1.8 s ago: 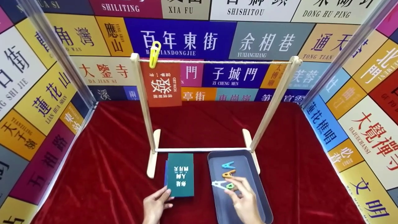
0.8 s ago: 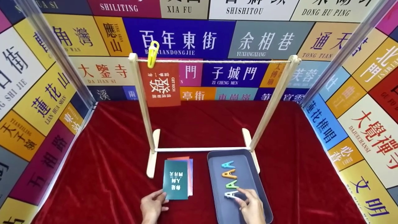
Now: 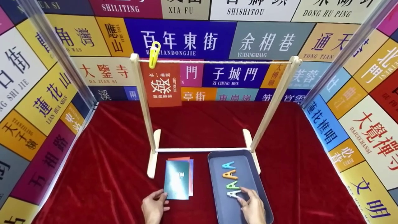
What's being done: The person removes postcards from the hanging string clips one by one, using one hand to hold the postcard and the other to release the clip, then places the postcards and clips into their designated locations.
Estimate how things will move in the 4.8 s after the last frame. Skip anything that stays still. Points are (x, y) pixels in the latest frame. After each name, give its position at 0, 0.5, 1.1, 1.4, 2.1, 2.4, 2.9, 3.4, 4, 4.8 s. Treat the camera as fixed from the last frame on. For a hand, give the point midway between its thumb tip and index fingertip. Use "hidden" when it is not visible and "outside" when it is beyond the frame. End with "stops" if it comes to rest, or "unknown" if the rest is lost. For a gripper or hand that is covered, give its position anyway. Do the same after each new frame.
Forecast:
left hand: (170, 188) (171, 189) (169, 190) (169, 190) (174, 186) (175, 182) (176, 172) (175, 158) (175, 140) (170, 124)
right hand: (243, 189) (244, 189) (244, 190) (245, 190) (238, 187) (236, 185) (229, 173) (221, 159) (213, 144) (200, 119)

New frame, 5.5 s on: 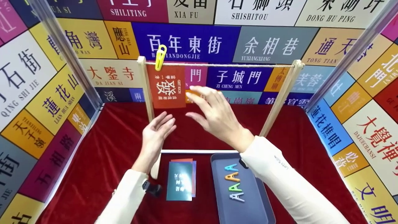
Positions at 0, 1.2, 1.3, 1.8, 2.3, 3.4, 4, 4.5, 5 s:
red "GET RICH" postcard: (167, 86) (167, 86) (167, 86) (167, 88) (167, 89) (169, 91) (169, 95) (166, 98) (168, 105)
yellow clip: (160, 57) (160, 57) (160, 57) (161, 55) (161, 57) (167, 52) (169, 61) (173, 66) (177, 73)
left hand: (173, 114) (171, 105) (171, 105) (173, 107) (172, 108) (174, 113) (174, 117) (171, 121) (172, 126)
right hand: (191, 101) (168, 56) (165, 52) (162, 47) (163, 47) (168, 46) (170, 51) (176, 57) (183, 65)

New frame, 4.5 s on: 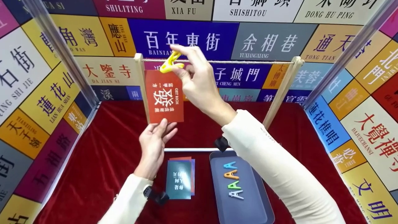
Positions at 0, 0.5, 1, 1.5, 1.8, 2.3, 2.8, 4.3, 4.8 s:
red "GET RICH" postcard: (164, 96) (166, 103) (166, 109) (169, 120) (170, 124) (170, 133) (170, 143) (176, 173) (173, 179)
yellow clip: (171, 63) (175, 71) (181, 82) (185, 100) (190, 109) (202, 121) (209, 135) (223, 179) (230, 190)
left hand: (170, 119) (171, 124) (170, 132) (172, 142) (174, 144) (174, 152) (173, 161) (178, 190) (178, 192)
right hand: (174, 54) (181, 62) (190, 75) (196, 93) (201, 103) (212, 116) (219, 130) (229, 176) (237, 188)

